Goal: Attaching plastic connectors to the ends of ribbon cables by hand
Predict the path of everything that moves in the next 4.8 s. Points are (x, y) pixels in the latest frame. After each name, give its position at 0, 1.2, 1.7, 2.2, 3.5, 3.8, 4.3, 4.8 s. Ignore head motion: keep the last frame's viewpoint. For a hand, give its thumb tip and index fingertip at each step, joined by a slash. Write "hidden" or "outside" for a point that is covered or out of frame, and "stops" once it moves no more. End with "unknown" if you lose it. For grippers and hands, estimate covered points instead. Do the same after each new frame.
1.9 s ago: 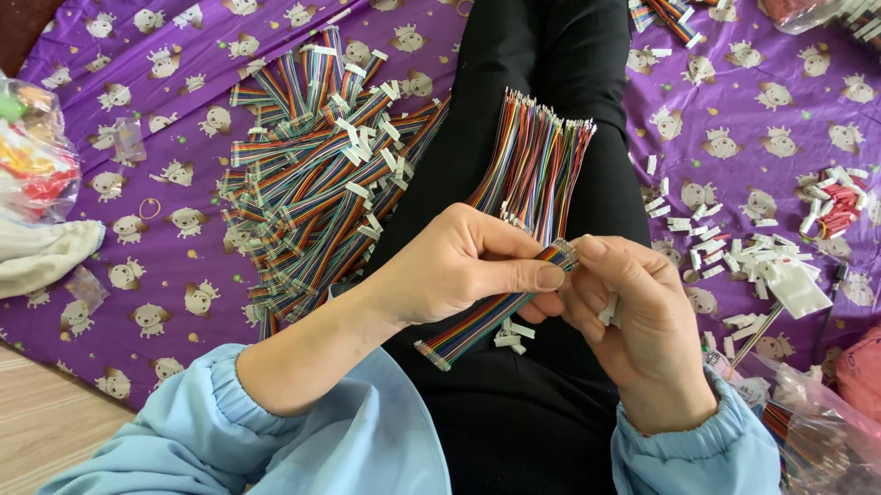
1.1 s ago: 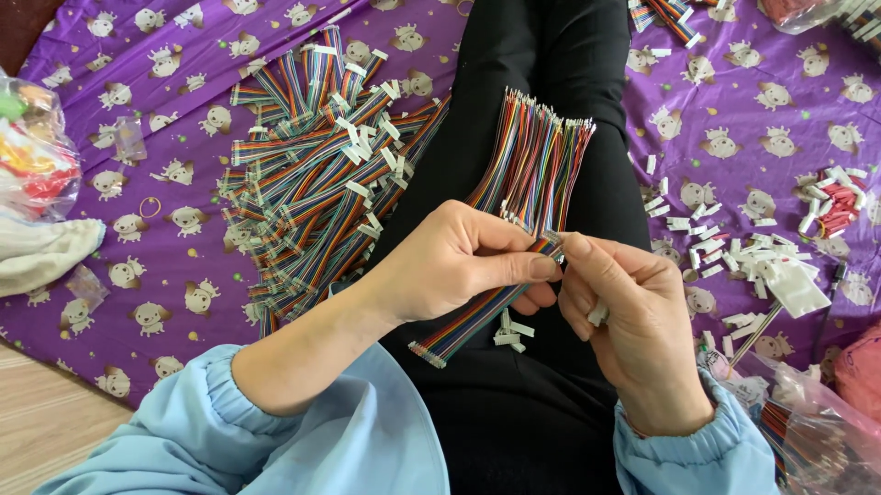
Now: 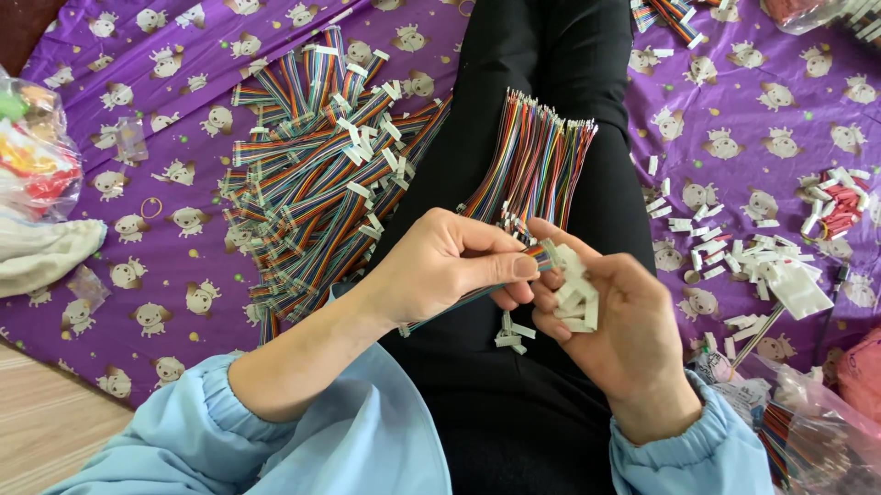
rainbow ribbon cable: (479, 292) (474, 298) (448, 310) (441, 306) (433, 305) (423, 308) (426, 307) (418, 310)
handful of white plastic connectors: (575, 292) (566, 313) (579, 335) (585, 332) (586, 339) (582, 339) (594, 342) (580, 332)
left hand: (534, 267)/(537, 280) (532, 287)/(534, 293) (515, 313)/(515, 314) (509, 318)/(509, 319) (506, 317)/(487, 323) (501, 316)/(487, 326) (512, 319)/(498, 330) (502, 322)/(488, 331)
right hand: (590, 263)/(528, 223) (550, 268)/(537, 256) (536, 300)/(519, 285) (546, 298)/(525, 285) (540, 306)/(524, 295) (532, 302)/(519, 294) (542, 304)/(528, 296) (529, 305)/(520, 298)

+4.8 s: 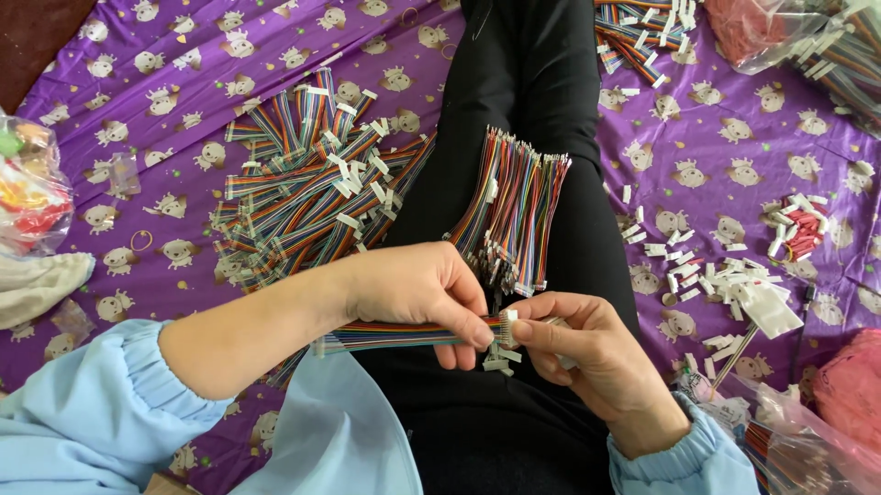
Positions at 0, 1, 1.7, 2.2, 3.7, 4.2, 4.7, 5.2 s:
rainbow ribbon cable: (410, 334) (496, 319) (490, 302) (483, 303) (294, 180) stops
rainbow ribbon cable: hidden hidden hidden hidden hidden (551, 174) (462, 205) (513, 199)
handful of white plastic connectors: (564, 352) (560, 328) (566, 320) (552, 322) hidden hidden (481, 364) (545, 353)
left hand: (490, 343)/(477, 352) (492, 323)/(482, 346) (497, 319)/(470, 325) (502, 314)/(475, 327) (531, 272)/(525, 270) (533, 147)/(550, 144) (398, 142)/(423, 147) (511, 272)/(512, 270)
right hand: (516, 327)/(507, 320) (513, 322)/(513, 317) (527, 308)/(520, 305) (515, 308)/(511, 303) (501, 320)/(505, 327) (466, 357)/(498, 356) (460, 363)/(489, 371) (523, 310)/(508, 301)

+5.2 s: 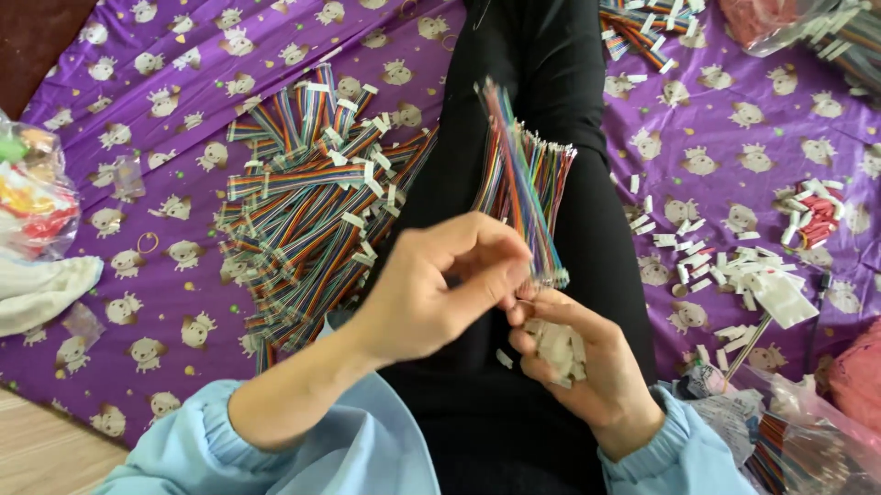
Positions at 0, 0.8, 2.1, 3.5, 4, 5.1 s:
rainbow ribbon cable: (523, 193) (523, 215) (481, 321) (466, 331) (434, 334) (426, 325)
handful of white plastic connectors: (557, 349) (563, 324) (589, 325) (574, 332) (591, 337) (580, 335)
left hand: (523, 269)/(524, 267) (545, 267)/(552, 268) (544, 290)/(552, 293) (524, 317)/(524, 332) (507, 339)/(498, 351) (503, 335)/(487, 342)
right hand: (535, 306)/(519, 298) (518, 308)/(525, 330) (563, 250)/(577, 312) (535, 311)/(511, 293) (542, 325)/(526, 319) (526, 320)/(523, 320)

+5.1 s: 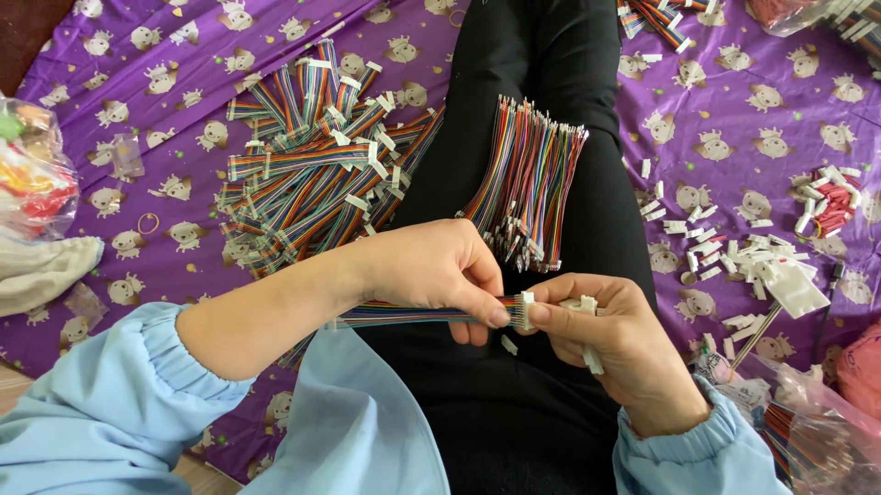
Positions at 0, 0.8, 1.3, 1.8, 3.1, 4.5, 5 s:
rainbow ribbon cable: (427, 313) (491, 306) (501, 290) (488, 291) (330, 191) stops
rainbow ribbon cable: hidden hidden hidden hidden (577, 179) (544, 202) (511, 297)
handful of white plastic connectors: (585, 325) (570, 311) (583, 306) (567, 309) (613, 299) (600, 317) (629, 328)
left hand: (506, 324)/(490, 330) (498, 309)/(479, 330) (517, 307)/(486, 322) (503, 308)/(479, 316) (555, 275)/(573, 262) (564, 263)/(574, 263) (580, 248)/(575, 268)
right hand: (530, 309)/(526, 308) (518, 308)/(518, 299) (536, 299)/(531, 291) (519, 303)/(513, 296) (556, 283)/(552, 299) (545, 308)/(569, 336) (602, 246)/(576, 274)

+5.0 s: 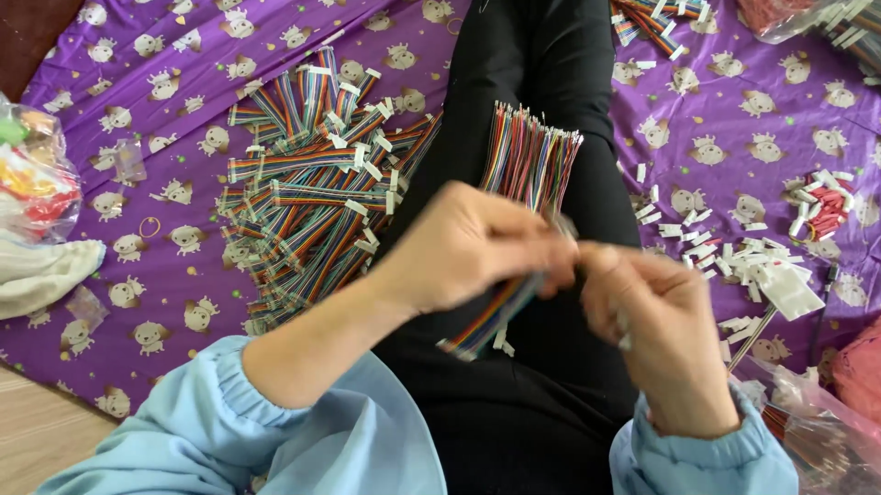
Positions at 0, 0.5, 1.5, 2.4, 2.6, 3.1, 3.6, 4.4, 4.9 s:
rainbow ribbon cable: (507, 300) (495, 318) (490, 329) (482, 325) (483, 319) (501, 317) (469, 330) (446, 326) (444, 324)
handful of white plastic connectors: (624, 330) (617, 322) (604, 325) (573, 331) (584, 339) (604, 328) (606, 323) (602, 322) (594, 324)
left hand: (573, 251)/(569, 271) (568, 287)/(566, 302) (567, 294)/(567, 309) (539, 308)/(544, 317) (537, 300)/(542, 310) (527, 333)/(527, 343) (536, 332)/(532, 347) (523, 333)/(508, 339) (521, 334)/(507, 340)
right hand: (596, 250)/(571, 277) (586, 254)/(573, 283) (569, 258)/(549, 269) (558, 287)/(545, 278) (552, 291)/(530, 294) (543, 314)/(515, 313) (549, 320)/(530, 304) (548, 321)/(534, 303) (541, 325)/(534, 317)

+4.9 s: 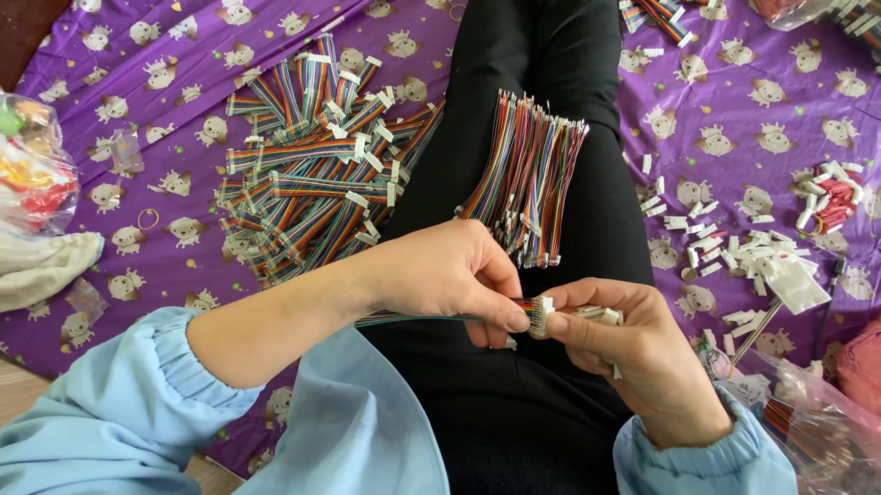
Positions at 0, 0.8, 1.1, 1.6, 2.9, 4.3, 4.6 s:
rainbow ribbon cable: (447, 318) (451, 319) (502, 311) (500, 318) (497, 289) (328, 215) (328, 215)
handful of white plastic connectors: (600, 318) (588, 316) (575, 318) (575, 328) (582, 313) (576, 276) (569, 267)
left hand: (527, 328)/(512, 334) (519, 325)/(508, 333) (517, 324)/(499, 335) (508, 326)/(483, 344) (510, 300)/(487, 307) (489, 228)/(484, 223) (537, 222)/(511, 226)
right hand: (546, 319)/(538, 310) (535, 318)/(530, 308) (526, 317)/(525, 311) (523, 323)/(522, 315) (537, 296)/(534, 289) (554, 222)/(542, 230) (544, 219)/(536, 235)

